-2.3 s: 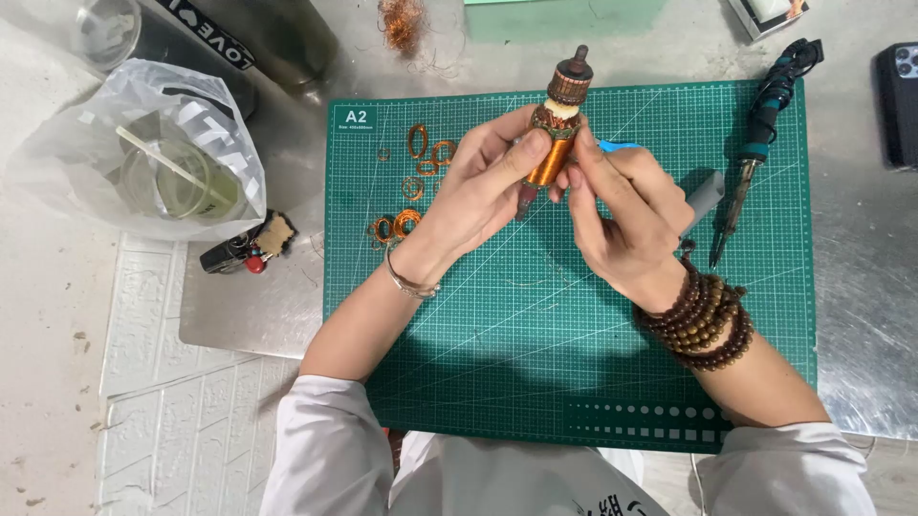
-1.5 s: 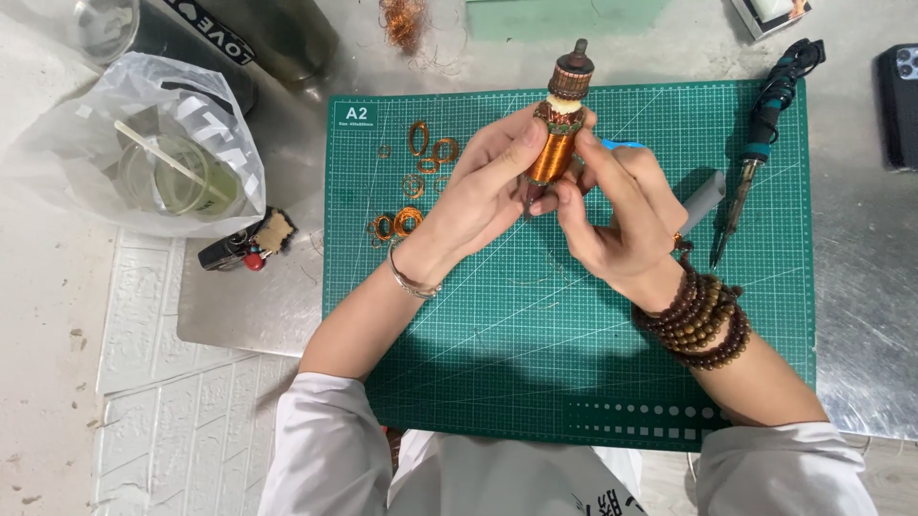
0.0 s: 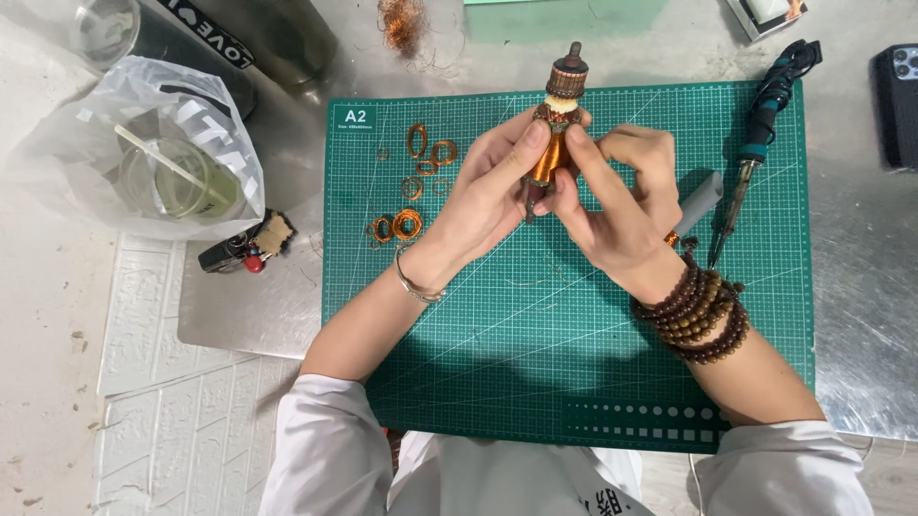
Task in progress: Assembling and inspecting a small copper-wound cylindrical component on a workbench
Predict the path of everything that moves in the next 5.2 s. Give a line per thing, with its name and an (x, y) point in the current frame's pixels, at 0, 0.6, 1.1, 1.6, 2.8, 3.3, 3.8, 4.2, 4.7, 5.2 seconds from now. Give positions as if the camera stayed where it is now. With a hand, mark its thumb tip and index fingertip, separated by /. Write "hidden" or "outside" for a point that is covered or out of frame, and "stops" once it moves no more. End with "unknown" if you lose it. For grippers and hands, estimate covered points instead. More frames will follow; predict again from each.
copper-wound motor armature: (555, 132) (559, 136) (564, 141) (568, 143) (564, 142) (553, 150) (553, 165) (538, 190) (535, 197) (551, 167)
left hand: (545, 132)/(591, 120) (553, 137)/(580, 146) (557, 140)/(587, 144) (556, 153)/(600, 136) (558, 154)/(591, 141) (559, 177)/(586, 131) (564, 204)/(578, 138) (531, 226)/(574, 183) (521, 219)/(543, 202) (552, 185)/(543, 98)
right hand: (564, 170)/(574, 134) (564, 161)/(574, 138) (580, 149)/(578, 144) (595, 165)/(606, 152) (574, 170)/(578, 154) (596, 166)/(610, 121) (583, 159)/(522, 146) (580, 196)/(502, 183) (567, 214)/(513, 147) (554, 195)/(543, 149)

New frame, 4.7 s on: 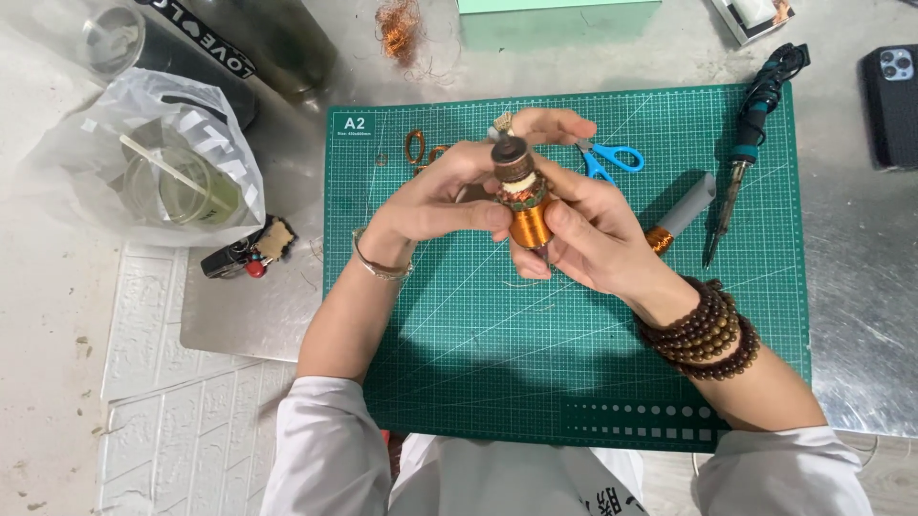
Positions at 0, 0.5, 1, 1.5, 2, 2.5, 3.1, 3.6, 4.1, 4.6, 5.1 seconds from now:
copper-wound motor armature: (525, 199) (539, 169) (540, 174) (526, 187) (523, 198) (559, 168) (576, 176) (577, 182) (576, 189) (582, 177) (581, 182)
left hand: (512, 221)/(533, 204) (541, 187)/(530, 104) (534, 186)/(534, 103) (533, 198)/(537, 132) (528, 218)/(541, 150) (540, 192)/(526, 169) (546, 195)/(538, 178) (554, 211)/(543, 192) (550, 205)/(541, 192) (542, 187)/(542, 169) (552, 205)/(545, 183)
right hand: (556, 215)/(503, 151) (543, 196)/(531, 153) (564, 171)/(515, 151) (545, 192)/(502, 171) (551, 194)/(506, 172) (584, 174)/(533, 173) (599, 181)/(541, 168) (595, 192)/(544, 171) (592, 199)/(547, 173) (604, 183)/(543, 188) (600, 189)/(546, 163)

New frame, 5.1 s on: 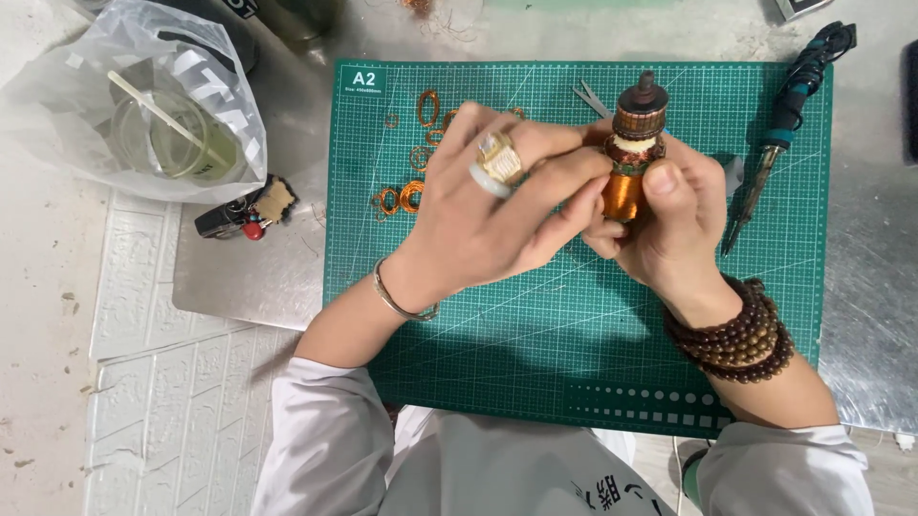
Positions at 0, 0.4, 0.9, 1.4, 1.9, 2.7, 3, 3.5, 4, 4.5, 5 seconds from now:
copper-wound motor armature: (631, 159) (635, 160) (626, 158) (637, 162) (646, 168) (604, 184) (611, 176) (620, 173) (630, 183) (612, 192) (611, 199)
left hand: (603, 182)/(598, 157) (604, 181)/(595, 165) (595, 167)/(586, 153) (595, 177)/(593, 161) (608, 205)/(611, 180) (581, 209)/(578, 175) (618, 210)/(575, 178) (603, 191)/(584, 180) (613, 201)/(591, 151) (607, 206)/(638, 160) (605, 215)/(639, 167)
right hand: (656, 168)/(589, 136) (659, 171)/(583, 138) (641, 173)/(587, 134) (651, 177)/(597, 185) (648, 189)/(612, 218) (602, 202)/(590, 239) (604, 196)/(585, 240) (620, 192)/(590, 212) (633, 199)/(560, 196) (646, 201)/(541, 199) (640, 211)/(553, 189)

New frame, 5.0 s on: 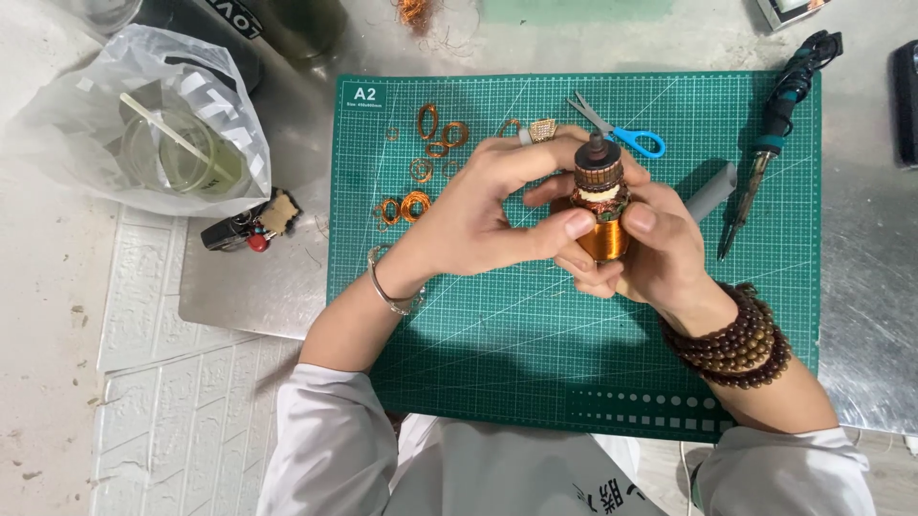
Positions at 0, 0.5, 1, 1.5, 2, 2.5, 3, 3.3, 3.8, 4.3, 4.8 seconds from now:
copper-wound motor armature: (601, 204) (602, 208) (602, 197) (606, 196) (620, 181) (626, 169) (619, 169) (619, 169) (633, 167) stops
left hand: (594, 219)/(626, 172) (595, 224)/(618, 175) (598, 212)/(621, 172) (603, 210)/(625, 163) (612, 206)/(617, 186) (607, 192)/(611, 186) (594, 189)/(601, 182) (593, 189)/(607, 184) (609, 194)/(618, 187) (617, 202)/(622, 188) (613, 204)/(621, 186)
right hand: (629, 214)/(546, 195) (618, 228)/(558, 153) (645, 194)/(535, 190) (631, 209)/(540, 195) (632, 199)/(590, 220) (633, 184)/(586, 200) (629, 184)/(593, 209) (631, 185)/(586, 203) (646, 184)/(576, 179) (649, 184)/(581, 168) (650, 185)/(583, 164)

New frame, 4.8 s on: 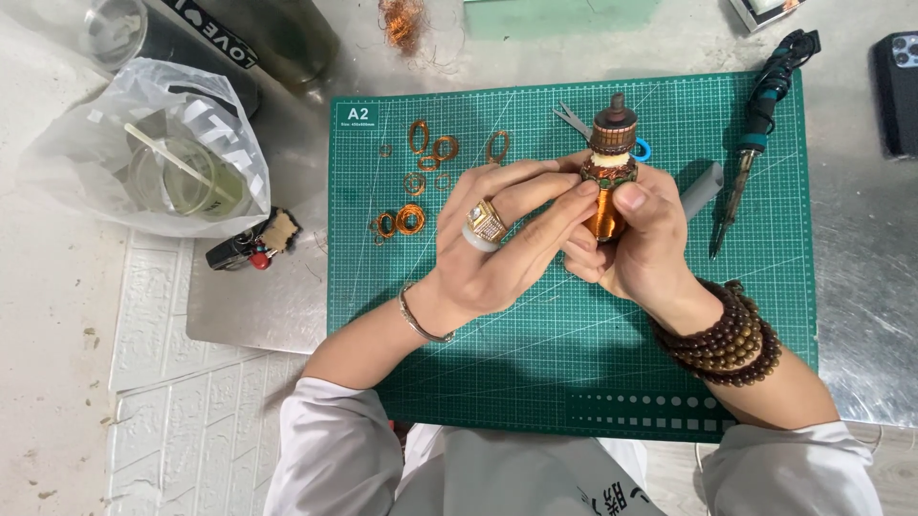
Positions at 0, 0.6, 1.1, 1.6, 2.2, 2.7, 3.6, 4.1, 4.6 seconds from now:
copper-wound motor armature: (608, 171) (608, 165) (605, 170) (606, 170) (595, 183) (604, 185) (619, 172) (594, 179) (589, 178)
left hand: (585, 206)/(590, 189) (562, 183)/(566, 170) (575, 195)/(572, 181) (577, 196)/(585, 187) (578, 209)/(561, 188) (580, 200)/(567, 191) (601, 221)/(590, 177) (574, 192)/(594, 146) (563, 195)/(593, 140)
right hand: (620, 187)/(559, 170) (623, 171)/(573, 227) (619, 176)/(563, 203) (618, 177)/(566, 198) (598, 201)/(549, 174) (604, 202)/(562, 167) (622, 186)/(575, 160) (600, 193)/(569, 205) (600, 190)/(557, 177)

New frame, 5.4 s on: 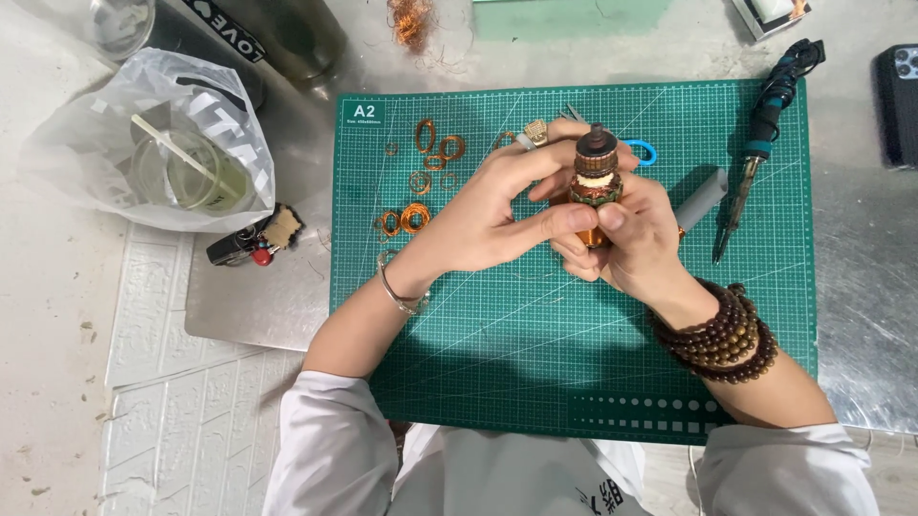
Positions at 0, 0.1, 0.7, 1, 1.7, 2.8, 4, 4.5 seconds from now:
copper-wound motor armature: (595, 191) (593, 191) (595, 190) (599, 189) (609, 210) (577, 164) (588, 182) (595, 192)
left hand: (603, 217)/(631, 159) (594, 215)/(624, 161) (594, 219)/(615, 153) (595, 210)/(621, 145) (611, 237)/(635, 183) (558, 182)/(587, 122) (584, 204)/(608, 161) (592, 215)/(615, 172)
right hand: (603, 204)/(568, 218) (605, 201)/(570, 215) (631, 196)/(571, 211) (627, 195)/(567, 205) (647, 210)/(548, 223) (593, 210)/(555, 174) (621, 192)/(626, 180) (630, 189)/(647, 190)

